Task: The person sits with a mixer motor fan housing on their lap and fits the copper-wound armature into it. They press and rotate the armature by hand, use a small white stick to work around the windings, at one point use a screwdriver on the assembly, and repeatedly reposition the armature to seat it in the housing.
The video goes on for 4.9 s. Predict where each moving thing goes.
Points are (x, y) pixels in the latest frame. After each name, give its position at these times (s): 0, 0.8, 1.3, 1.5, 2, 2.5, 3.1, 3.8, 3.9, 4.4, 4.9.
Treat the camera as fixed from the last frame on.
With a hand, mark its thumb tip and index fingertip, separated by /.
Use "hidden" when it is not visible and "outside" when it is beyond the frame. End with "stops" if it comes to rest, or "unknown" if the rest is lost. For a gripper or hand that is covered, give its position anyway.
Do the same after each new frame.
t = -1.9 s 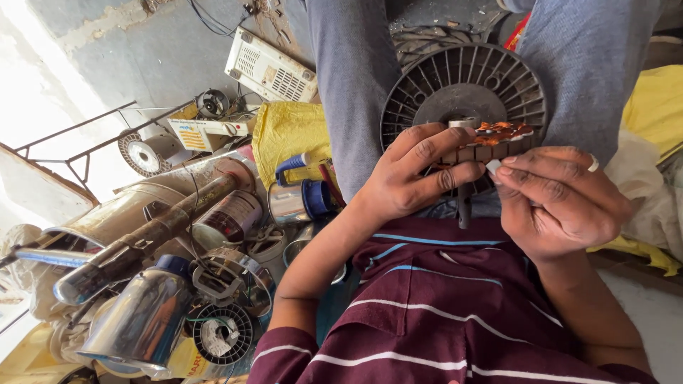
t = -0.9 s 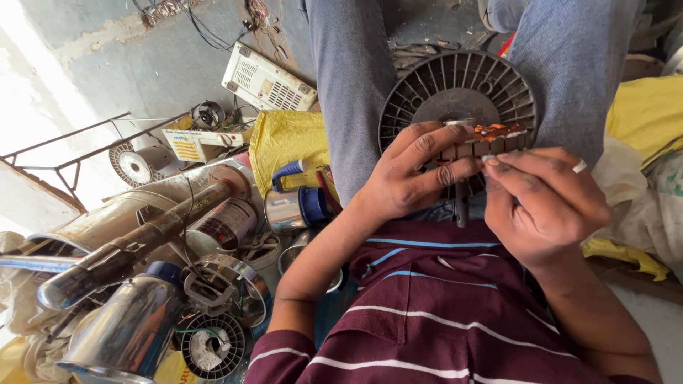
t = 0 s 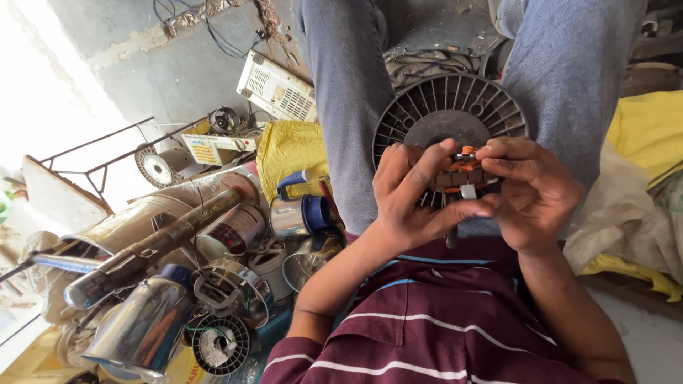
copper-wound motor armature: (456, 173) (444, 160) (439, 157) (440, 154) (443, 155) (445, 163) (445, 155) (463, 170) (465, 182) (479, 192) (483, 191)
left hand: (488, 215)/(446, 142) (482, 210)/(427, 152) (476, 211)/(424, 165) (474, 210)/(431, 173) (478, 197)/(433, 162) (455, 221)/(421, 159) (468, 237)/(433, 177) (474, 215)/(439, 167) (472, 210)/(437, 164) (490, 218)/(476, 164) (497, 216)/(497, 179)
right hand: (484, 194)/(488, 162) (465, 204)/(481, 162) (459, 207)/(475, 173) (463, 202)/(477, 175) (471, 192)/(486, 166) (459, 206)/(477, 173) (458, 206)/(476, 177) (578, 193)/(589, 127) (641, 154)/(649, 136) (633, 194)/(630, 173) (653, 188)/(657, 177)

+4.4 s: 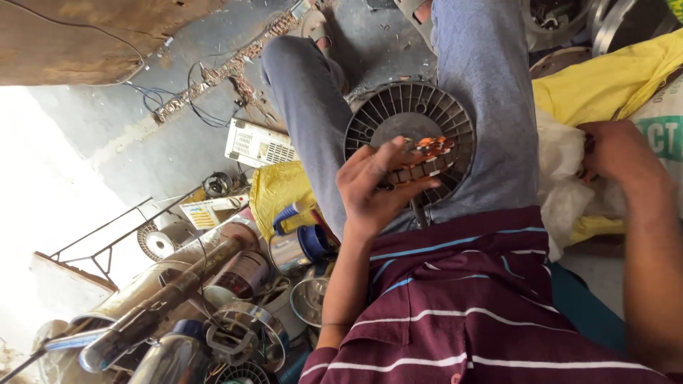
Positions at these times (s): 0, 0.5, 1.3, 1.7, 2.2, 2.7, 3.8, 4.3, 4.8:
copper-wound motor armature: (414, 163) (417, 161) (412, 157) (415, 154) (414, 153) (403, 153) (390, 156) (391, 151) (393, 145)
small white insulation strip: hidden hidden hidden hidden hidden (482, 190) (421, 174) (419, 172) (412, 168)
left hand: (435, 186)/(398, 137) (438, 182)/(422, 146) (429, 182)/(417, 159) (433, 181)/(418, 158) (431, 181)/(418, 158) (439, 214)/(418, 180) (409, 185)/(381, 140) (407, 182)/(383, 153) (410, 185)/(385, 155)
right hand: (588, 153)/(579, 135) (601, 142)/(601, 132) (575, 152)/(578, 138) (582, 146)/(587, 133) (593, 146)/(584, 131) (481, 185)/(487, 180) (421, 164)/(427, 173) (419, 169)/(424, 169) (420, 165)/(421, 164)

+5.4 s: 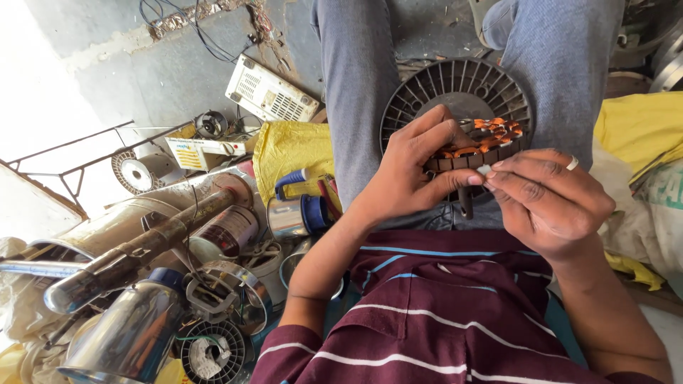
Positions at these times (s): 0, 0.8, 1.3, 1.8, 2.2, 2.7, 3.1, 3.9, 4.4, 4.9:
copper-wound motor armature: (470, 146) (473, 148) (469, 149) (470, 144) (470, 142) (468, 139) (460, 139) (458, 141) (480, 140) (495, 137)
small white insulation strip: (483, 170) (500, 175) (493, 183) (487, 168) (485, 162) (480, 160) (475, 172) hidden hidden hidden
left hand: (482, 186)/(460, 148) (474, 188)/(464, 152) (469, 187)/(470, 153) (470, 175)/(468, 145) (474, 171)/(469, 137) (472, 171)/(465, 137) (475, 174)/(465, 138) (475, 169)/(474, 145) (496, 180)/(470, 140) (512, 185)/(500, 122)
right hand: (491, 171)/(493, 172) (508, 171)/(511, 178) (498, 188)/(502, 188) (495, 164)/(497, 169) (493, 158)/(492, 159) (479, 161)/(485, 162) (486, 174)/(510, 147) (486, 182)/(551, 165) (676, 183)/(680, 178) (608, 189)/(614, 176)

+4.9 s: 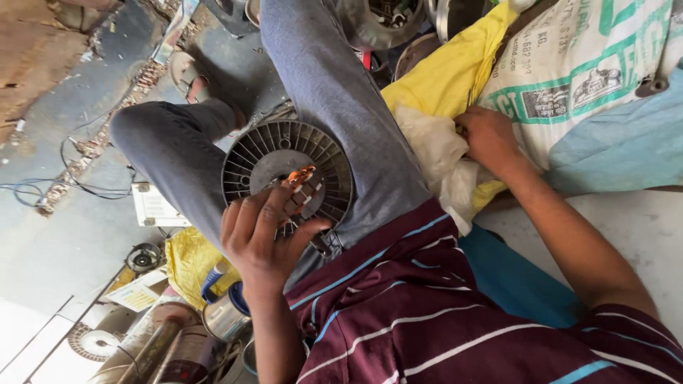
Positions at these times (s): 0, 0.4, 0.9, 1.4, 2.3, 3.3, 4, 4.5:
copper-wound motor armature: (290, 198) (289, 200) (276, 204) (261, 204) (273, 194) (279, 186) (265, 197) (263, 190)
small white insulation strip: hidden hidden (448, 109) (340, 183) (309, 195) (290, 195) (291, 207) (304, 211)
left hand: (330, 221)/(285, 187) (332, 226)/(292, 196) (314, 220)/(284, 199) (301, 229)/(276, 206) (288, 216)/(279, 209) (290, 209)/(286, 196) (301, 221)/(241, 187) (298, 205)/(215, 200)
right hand: (459, 135)/(456, 124) (454, 126)/(451, 114) (444, 117)/(455, 118) (346, 189)/(349, 182) (312, 186)/(314, 196) (291, 193)/(294, 193) (298, 208)/(298, 171) (310, 205)/(335, 164)

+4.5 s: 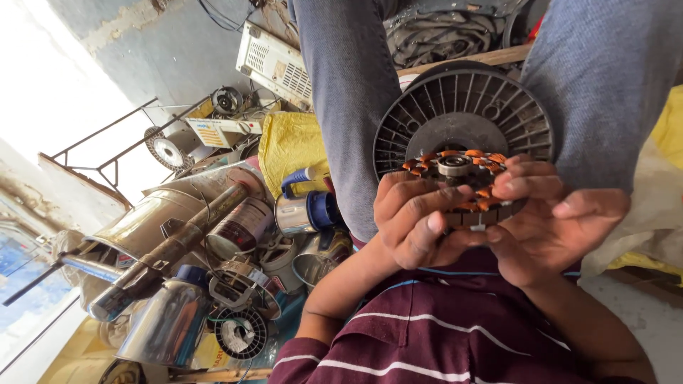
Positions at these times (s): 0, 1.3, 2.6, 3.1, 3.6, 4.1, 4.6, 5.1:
copper-wound motor armature: (457, 186) (468, 189) (507, 228) (482, 226) (481, 220) (467, 217) (426, 201) (412, 192)
blue-handled screwdriver: hidden hidden hidden hidden hidden hidden (627, 280) (584, 326)
left hand: (498, 237)/(436, 210) (498, 232)/(446, 201) (497, 238)/(496, 229) (503, 252)/(459, 224) (490, 259)/(457, 229) (488, 264)/(458, 233) (456, 260)/(435, 229) (441, 249)/(420, 215)
right hand: (491, 226)/(567, 204) (478, 237)/(498, 210) outside outside outside unknown

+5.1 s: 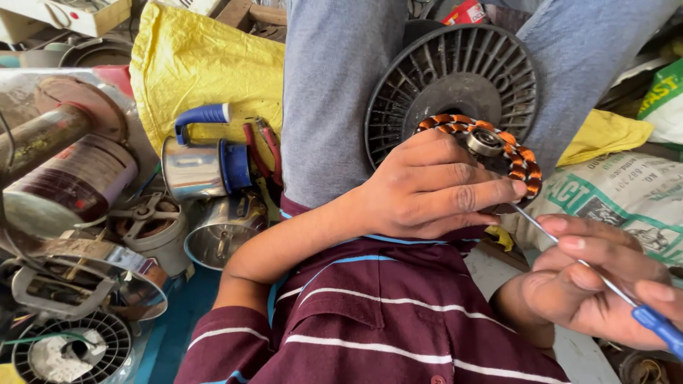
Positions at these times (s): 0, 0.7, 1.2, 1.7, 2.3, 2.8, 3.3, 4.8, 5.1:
copper-wound motor armature: (483, 160) (494, 164) (500, 163) (500, 163) (537, 162) (538, 175) (533, 169) (558, 172) (580, 182)
blue-handled screwdriver: (614, 288) (620, 298) (590, 300) (594, 297) (568, 166) (541, 162) stops
left hand: (495, 225)/(521, 187) (499, 225)/(526, 185) (504, 228)/(528, 189) (504, 224)/(531, 183) (512, 203)/(559, 181) (512, 186)/(566, 151) (504, 196)/(542, 160) (512, 198)/(533, 133) (540, 219)/(536, 168)
right hand: (591, 269)/(671, 284) (604, 284)/(643, 288) (548, 264)/(602, 283) (556, 266)/(593, 274) (551, 183)/(561, 178) (524, 191)/(528, 174) (518, 187)/(517, 184) (503, 174)/(511, 167) (536, 160)/(542, 157)

